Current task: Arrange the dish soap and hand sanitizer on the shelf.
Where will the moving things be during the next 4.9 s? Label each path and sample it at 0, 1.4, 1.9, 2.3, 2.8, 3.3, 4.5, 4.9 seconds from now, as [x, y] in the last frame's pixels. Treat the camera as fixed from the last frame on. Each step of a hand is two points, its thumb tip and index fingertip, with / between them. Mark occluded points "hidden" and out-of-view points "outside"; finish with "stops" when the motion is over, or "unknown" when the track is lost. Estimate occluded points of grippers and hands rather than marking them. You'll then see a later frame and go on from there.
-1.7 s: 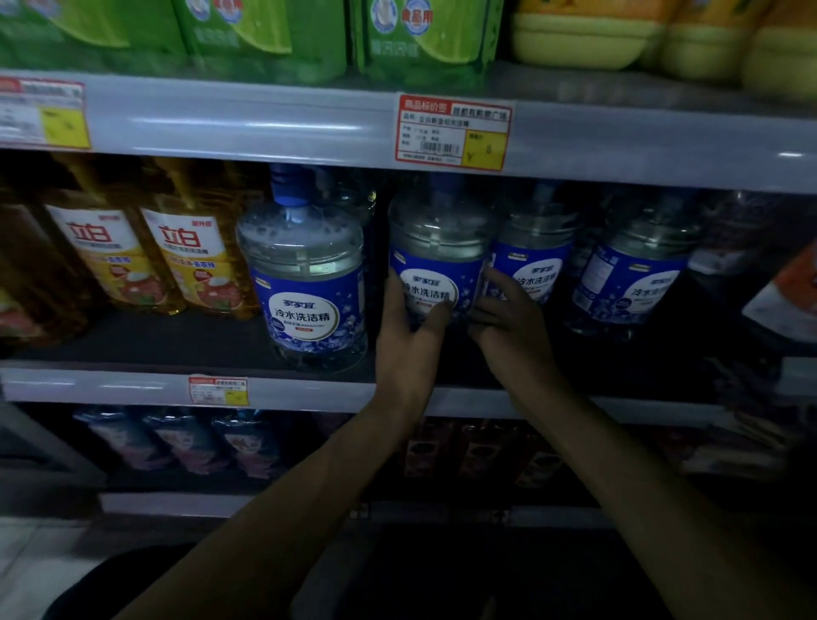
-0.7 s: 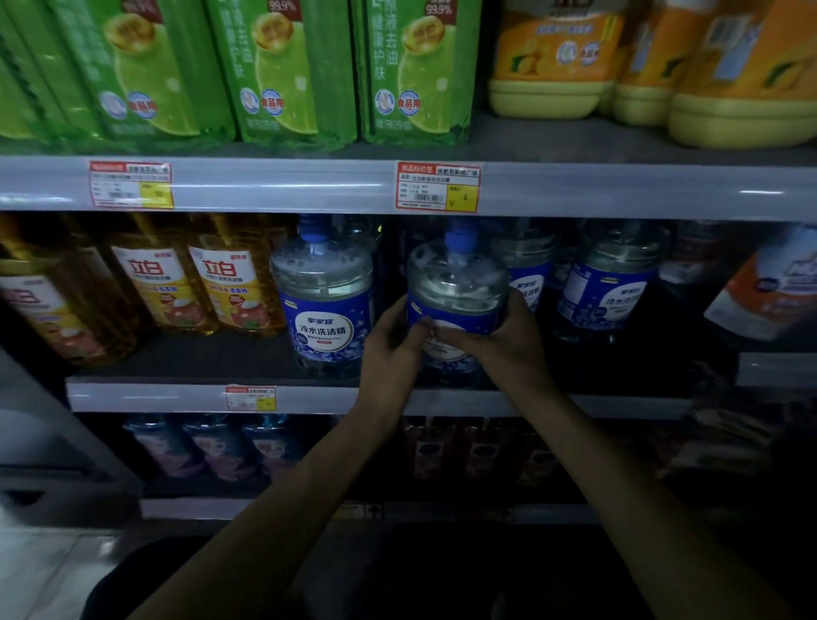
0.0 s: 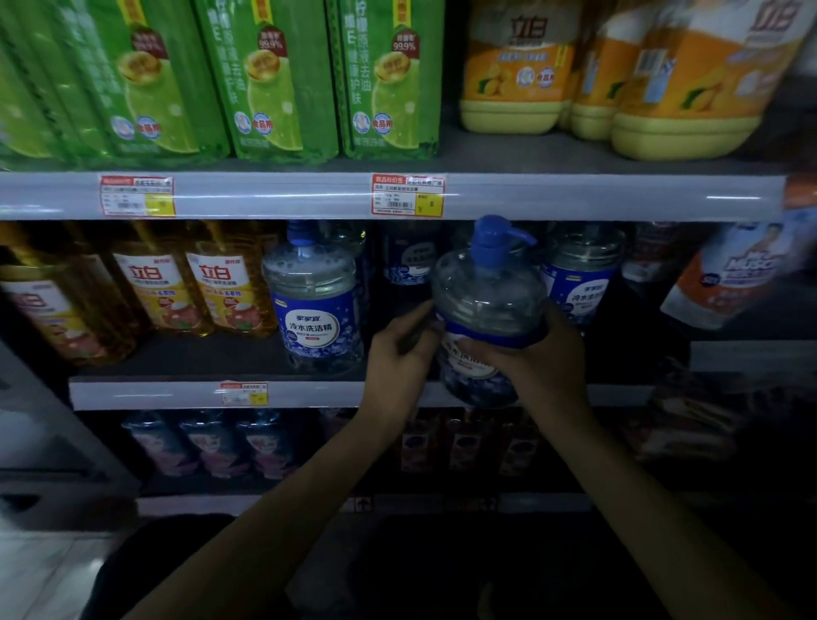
clear dish soap pump bottle with blue label: [488, 320] hidden hidden hidden [505, 357] [459, 346] [415, 302] [414, 303]
left hand: [432, 326]/[436, 297] [443, 293]/[404, 277] [432, 292]/[396, 274] [429, 300]/[407, 281] [438, 325]/[433, 296] [432, 362]/[417, 317] [400, 324]/[371, 285] [393, 341]/[375, 308]

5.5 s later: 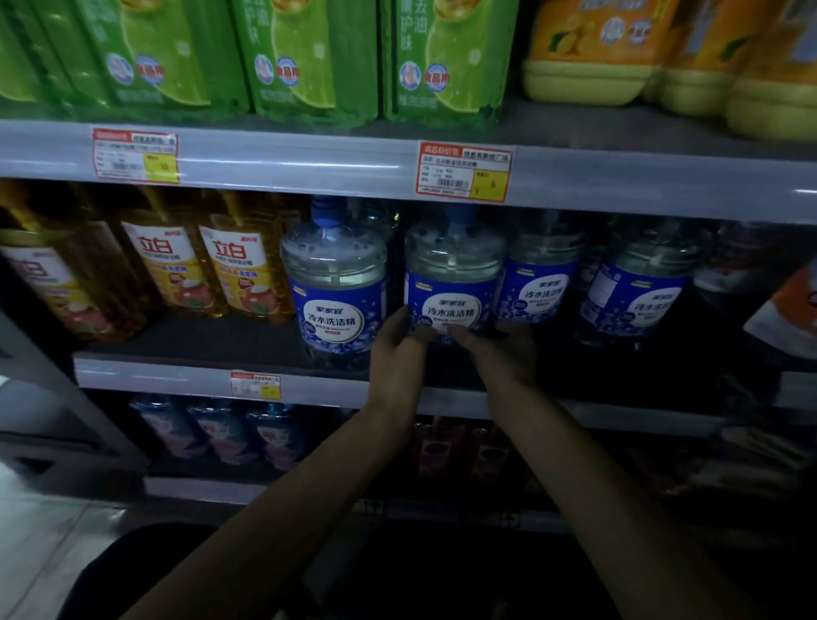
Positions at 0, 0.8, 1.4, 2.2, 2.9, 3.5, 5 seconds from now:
clear dish soap pump bottle with blue label: [452, 284] [443, 263] stops
clear dish soap pump bottle with blue label: [537, 275] [537, 275] [537, 275] [537, 275] [537, 275] [542, 276] [538, 312]
left hand: [435, 333]/[425, 310] [441, 299]/[431, 287] [440, 298]/[433, 287] [459, 339]/[450, 313] [504, 338]/[484, 283] [538, 308]/[495, 275] [530, 357]/[498, 311]
right hand: [449, 328]/[477, 321] [444, 341]/[451, 297] [446, 342]/[449, 295] [467, 356]/[475, 323] [529, 349]/[561, 302] [545, 346]/[556, 288] [544, 356]/[565, 288]

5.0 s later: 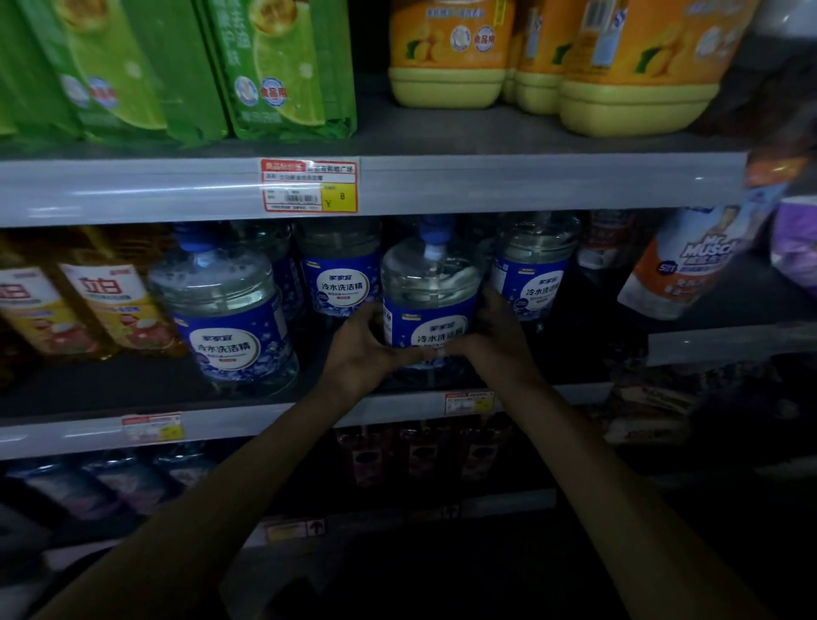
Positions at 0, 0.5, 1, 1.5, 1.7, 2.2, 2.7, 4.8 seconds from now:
clear dish soap pump bottle with blue label: [430, 311] [433, 314] [439, 316] [456, 321] [473, 322] [491, 374] [525, 377] hidden
left hand: [432, 355]/[400, 313] [427, 359]/[405, 314] [419, 335]/[412, 306] [423, 351]/[410, 299] [440, 330]/[429, 281] [475, 341]/[472, 328] [457, 322]/[470, 318] [443, 295]/[398, 284]
right hand: [443, 352]/[457, 284] [475, 354]/[464, 283] [428, 362]/[455, 291] [439, 371]/[469, 304] [453, 364]/[490, 300] [480, 383]/[497, 335] [504, 366]/[534, 335] unknown

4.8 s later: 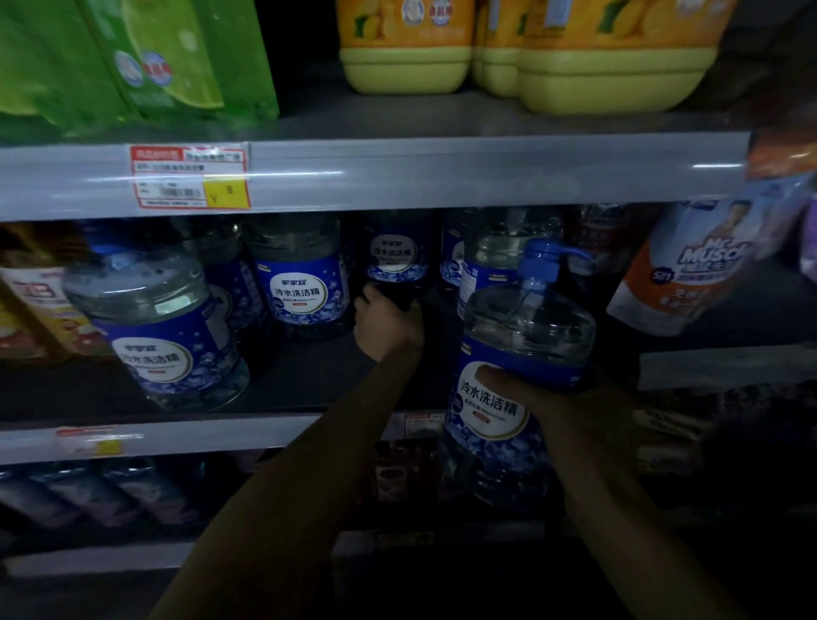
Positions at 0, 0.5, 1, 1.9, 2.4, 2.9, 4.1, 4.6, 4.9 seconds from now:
clear dish soap pump bottle with blue label: hidden [504, 393] [432, 376] [381, 322] [384, 321] [389, 314] [388, 281] [387, 274] [389, 272]
left hand: [416, 302]/[369, 289] [427, 344]/[423, 328] [392, 393]/[388, 324] [359, 344]/[342, 290] [362, 376]/[343, 336] [374, 366]/[344, 343] [369, 329]/[354, 312] [374, 329]/[362, 300] [383, 329]/[369, 300]

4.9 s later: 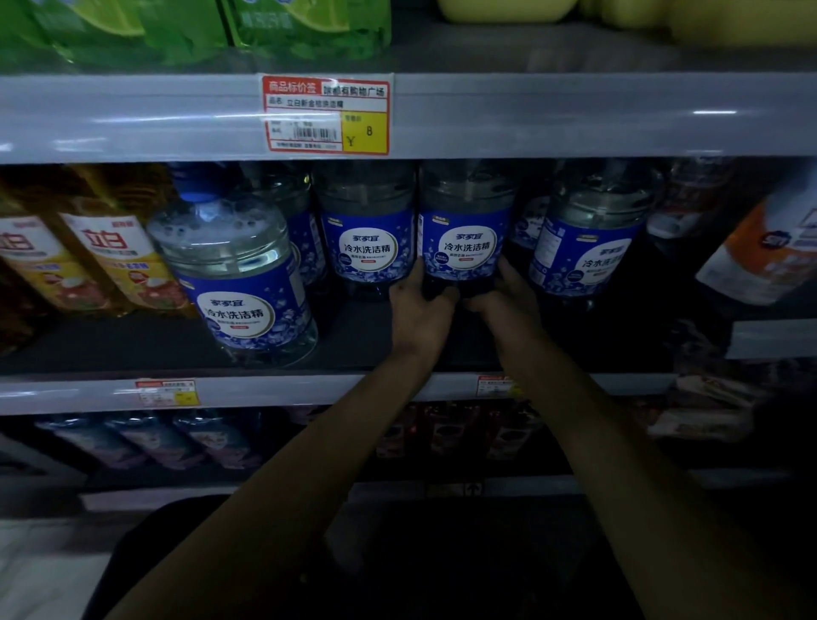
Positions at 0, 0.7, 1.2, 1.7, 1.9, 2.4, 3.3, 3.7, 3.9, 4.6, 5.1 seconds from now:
clear dish soap pump bottle with blue label: [588, 240] [588, 240] [588, 240] [588, 240] [588, 240] [588, 240] [585, 240] [580, 246] [572, 256] [560, 284] [592, 303]
left hand: [459, 290]/[438, 259] [464, 293]/[435, 256] [460, 285]/[438, 249] [456, 293]/[432, 248] [465, 290]/[438, 244] [479, 309]/[473, 271] [588, 286]/[540, 232] [579, 284]/[540, 252] [580, 293]/[537, 265] [564, 311]/[529, 261] [577, 342]/[552, 285]
right hand: [466, 314]/[481, 255] [467, 312]/[486, 248] [471, 311]/[494, 249] [467, 313]/[494, 245] [466, 315]/[493, 244] [500, 307]/[533, 259] [599, 308]/[621, 261] [602, 319]/[612, 268] [579, 326]/[610, 285] [567, 338]/[588, 288] [577, 367]/[619, 276]

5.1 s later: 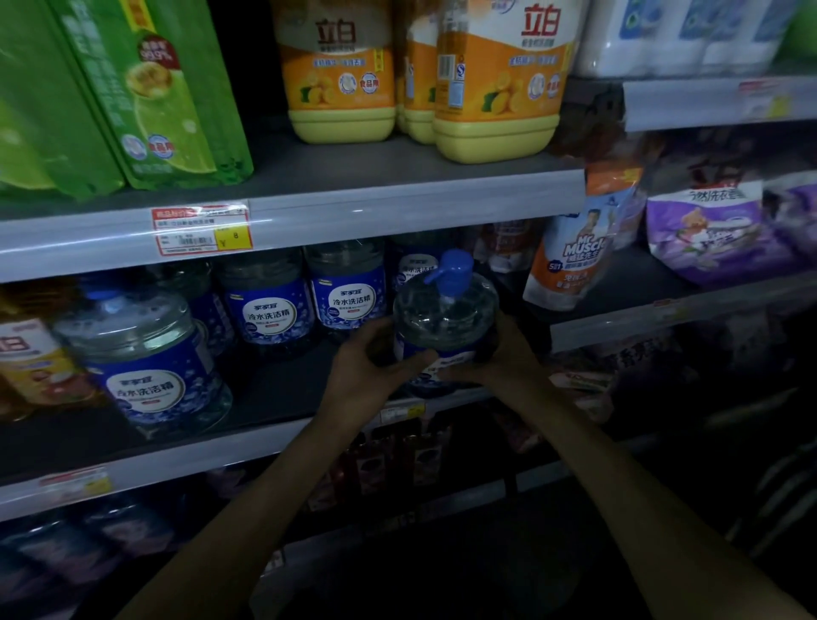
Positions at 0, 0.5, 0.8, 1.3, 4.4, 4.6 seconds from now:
clear dish soap pump bottle with blue label: [443, 329] [450, 332] [461, 332] [504, 382] hidden [542, 375]
left hand: [429, 358]/[409, 320] [426, 364]/[405, 312] [431, 342]/[416, 299] [488, 346]/[470, 333] [445, 299]/[404, 299] [462, 315]/[428, 306]
right hand: [440, 378]/[459, 306] [438, 373]/[462, 318] [458, 362]/[480, 312] [499, 373]/[508, 353] unknown

